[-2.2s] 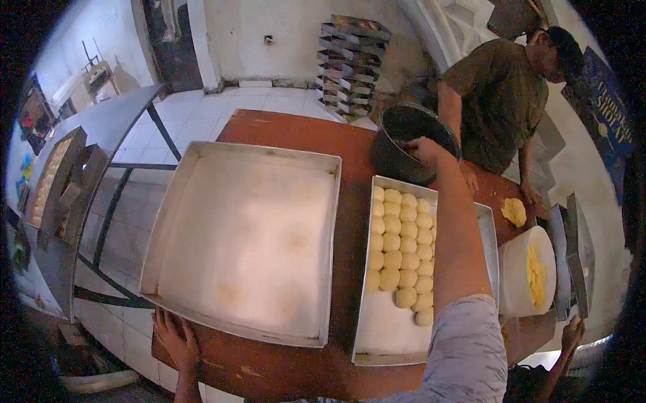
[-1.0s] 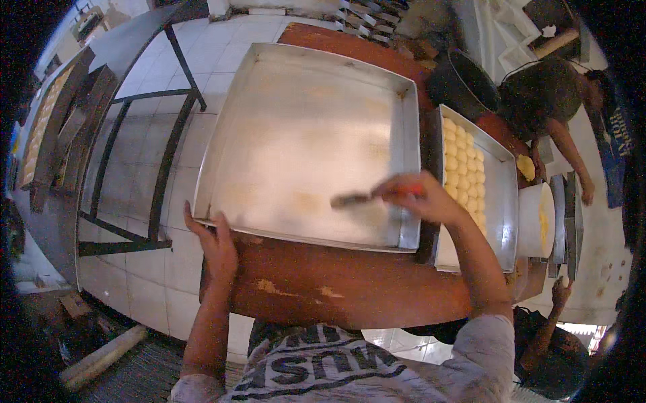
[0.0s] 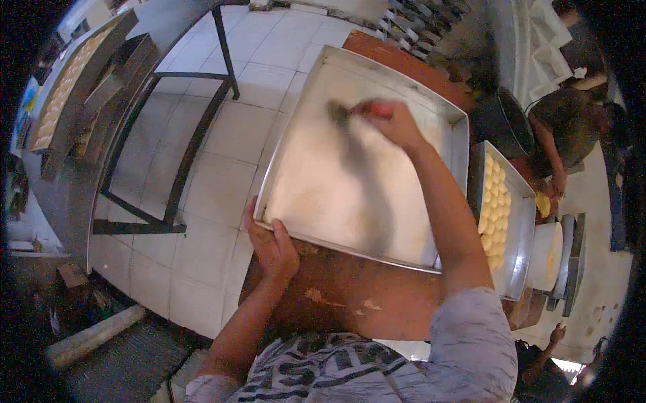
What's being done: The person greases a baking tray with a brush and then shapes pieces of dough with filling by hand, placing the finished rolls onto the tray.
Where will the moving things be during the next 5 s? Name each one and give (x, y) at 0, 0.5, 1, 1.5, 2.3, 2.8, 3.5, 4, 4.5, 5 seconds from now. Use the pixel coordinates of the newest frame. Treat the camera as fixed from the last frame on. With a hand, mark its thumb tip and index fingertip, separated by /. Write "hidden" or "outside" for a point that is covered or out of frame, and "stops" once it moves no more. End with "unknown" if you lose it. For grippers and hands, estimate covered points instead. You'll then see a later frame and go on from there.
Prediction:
pastry brush with red handle: (359, 111) (444, 167) (516, 131) (525, 141) stops
large square metal baking tray: (365, 161) (380, 165) (392, 166) (392, 166) (392, 166) (392, 166) (392, 166) (392, 166) (394, 160) (395, 162)
lump of yellow filling: hidden hidden hidden hidden hidden hidden (545, 249) (567, 269) (380, 309) (362, 304)
left hand: (278, 221)/(251, 205) (256, 218)/(238, 200) (253, 232)/(218, 221) (246, 229)/(217, 216) (246, 212)/(213, 195) (345, 276)/(314, 261) (345, 279)/(311, 262) (336, 269)/(316, 253) (335, 226)/(332, 217) (335, 234)/(332, 223)
right hand: (360, 117)/(359, 113) (438, 175)/(433, 166) (511, 127)/(515, 124) (505, 152)/(516, 141) (426, 332)/(442, 317) (545, 256)/(552, 246) (536, 250)/(544, 240) (567, 271)/(564, 261) (360, 311)/(371, 272) (360, 297)/(365, 272)

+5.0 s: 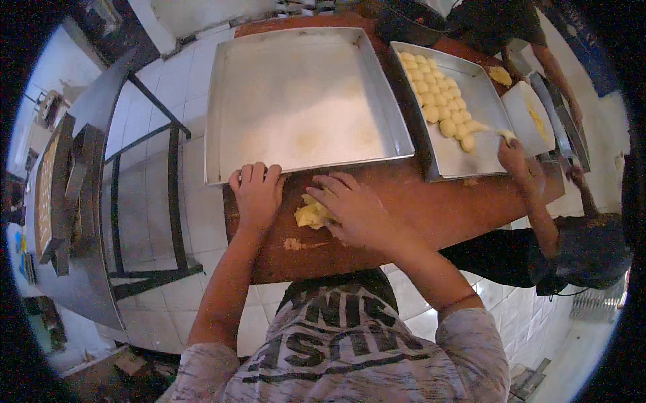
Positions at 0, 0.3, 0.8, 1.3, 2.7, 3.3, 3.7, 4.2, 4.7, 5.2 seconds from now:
large square metal baking tray: (303, 101) (308, 101) (322, 99) stops
lump of yellow filling: (314, 213) (314, 214) (332, 207) hidden (351, 197) stops
pale dough ball: (432, 114) (432, 114) (432, 114) (425, 113) (286, 243) (309, 221) (382, 190) (383, 192) (396, 197) (402, 205)
left hand: (284, 178)/(275, 171) (278, 178)/(273, 172) (331, 154)/(327, 138) (408, 114)/(414, 98) (287, 241)/(280, 232) (312, 222)/(299, 210) (374, 195)/(365, 182) (382, 209)/(370, 177) (401, 187)/(392, 193) (396, 185)/(395, 195)
right hand: (330, 219)/(316, 192) (327, 220)/(313, 201) (333, 239)/(320, 224) (426, 226)/(425, 217) (397, 142)/(397, 137) (378, 204)/(367, 194) (395, 191)/(390, 181) (387, 199)/(379, 175) (400, 195)/(398, 178) (405, 197)/(400, 184)

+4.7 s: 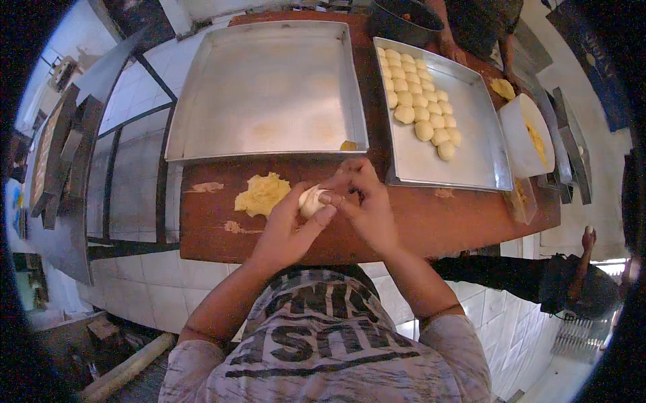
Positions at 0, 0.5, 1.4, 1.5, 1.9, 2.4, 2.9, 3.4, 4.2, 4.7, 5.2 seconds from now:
pale dough ball: (314, 201) (321, 211) (270, 190) (289, 195) (323, 129) stops
pale dough ball: (405, 115) (405, 115) (405, 115) (405, 115) (405, 115) (405, 113) (227, 207) (236, 210) (289, 191) (299, 205) (306, 209)
left hand: (320, 190)/(320, 197) (318, 187)/(327, 199) (298, 194)/(279, 171) (301, 189)/(290, 162) (305, 141)/(313, 116) (325, 135)/(323, 113) (240, 206)/(228, 189) (234, 211)/(233, 195) (292, 215)/(272, 174) (285, 186)/(294, 185) (293, 189)/(299, 191)
right hand: (325, 200)/(326, 179) (330, 203)/(327, 187) (292, 205)/(293, 171) (292, 210)/(289, 166) (333, 120)/(336, 102) (406, 119)/(406, 112) (314, 190)/(311, 169) (314, 205)/(305, 194) (300, 203)/(293, 174) (308, 202)/(307, 187) (309, 195)/(302, 179)

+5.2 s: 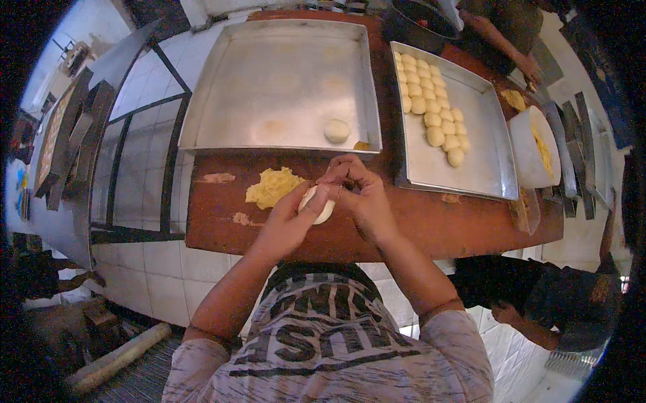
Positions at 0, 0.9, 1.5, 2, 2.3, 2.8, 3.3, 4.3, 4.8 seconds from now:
pale dough ball: (318, 205) (251, 178) (279, 123) stops
pale dough ball: (418, 106) (418, 106) (418, 106) (408, 104) (418, 115) (227, 213) (304, 188) (325, 204) (342, 204)
left hand: (307, 184)/(311, 187) (275, 175)/(261, 165) (271, 134)/(273, 108) (279, 138)/(279, 113) (302, 162)/(298, 133) (238, 213)/(233, 200) (302, 189)/(301, 173) (317, 181)/(325, 186) (340, 181)/(345, 193)
right hand: (323, 190)/(317, 174) (282, 184)/(280, 156) (290, 110)/(291, 92) (403, 112)/(402, 98) (424, 126)/(418, 108) (316, 209)/(300, 193) (334, 191)/(332, 182) (338, 210)/(335, 188) (353, 195)/(348, 179)

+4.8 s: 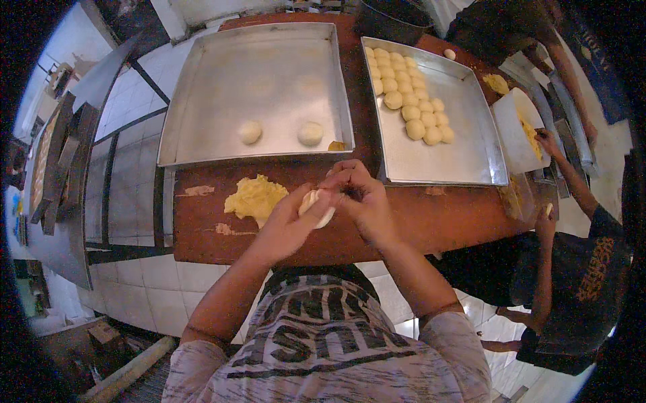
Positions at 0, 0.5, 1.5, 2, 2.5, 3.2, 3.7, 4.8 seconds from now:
pale dough ball: (317, 208) (278, 220) (186, 141) (201, 138) (198, 138) stops
pale dough ball: (415, 129) (415, 129) (415, 129) (415, 129) (415, 129) (202, 234) (270, 190) (307, 198)
left hand: (312, 185)/(320, 196) (250, 160)/(300, 155) (167, 161)/(166, 140) (207, 142)/(196, 127) (205, 132)/(183, 112) (207, 231)/(203, 222) (270, 190)/(269, 177) (308, 187)/(308, 181)
right hand: (327, 198)/(321, 182) (297, 219)/(296, 210) (190, 132)/(186, 111) (362, 145)/(358, 135) (416, 135)/(417, 121) (284, 193)/(271, 182) (311, 191)/(306, 181) (317, 201)/(316, 175)

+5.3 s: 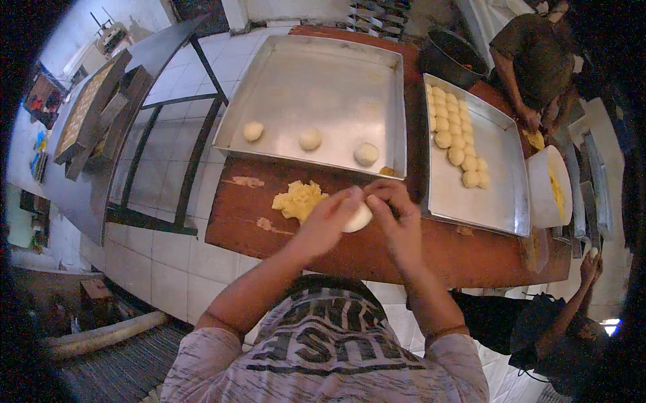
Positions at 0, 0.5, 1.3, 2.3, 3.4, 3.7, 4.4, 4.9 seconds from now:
pale dough ball: (355, 216) (352, 200) (381, 94) hidden (371, 107) stops
pale dough ball: (456, 156) (456, 156) (456, 156) (456, 156) (456, 156) (452, 156) (287, 236) (267, 219)
left hand: (355, 189)/(361, 202) (355, 180)/(371, 161) (334, 127)/(331, 103) (375, 116)/(371, 93) (262, 145)/(264, 129) (264, 128)/(262, 107) (291, 240)/(291, 225) (261, 220)/(258, 207)
right hand: (365, 209)/(364, 197) (367, 202)/(369, 199) (371, 100)/(387, 81) (400, 231)/(402, 225) (303, 156)/(306, 151) (432, 158)/(434, 152) (350, 213)/(343, 205) (341, 209)/(331, 198)

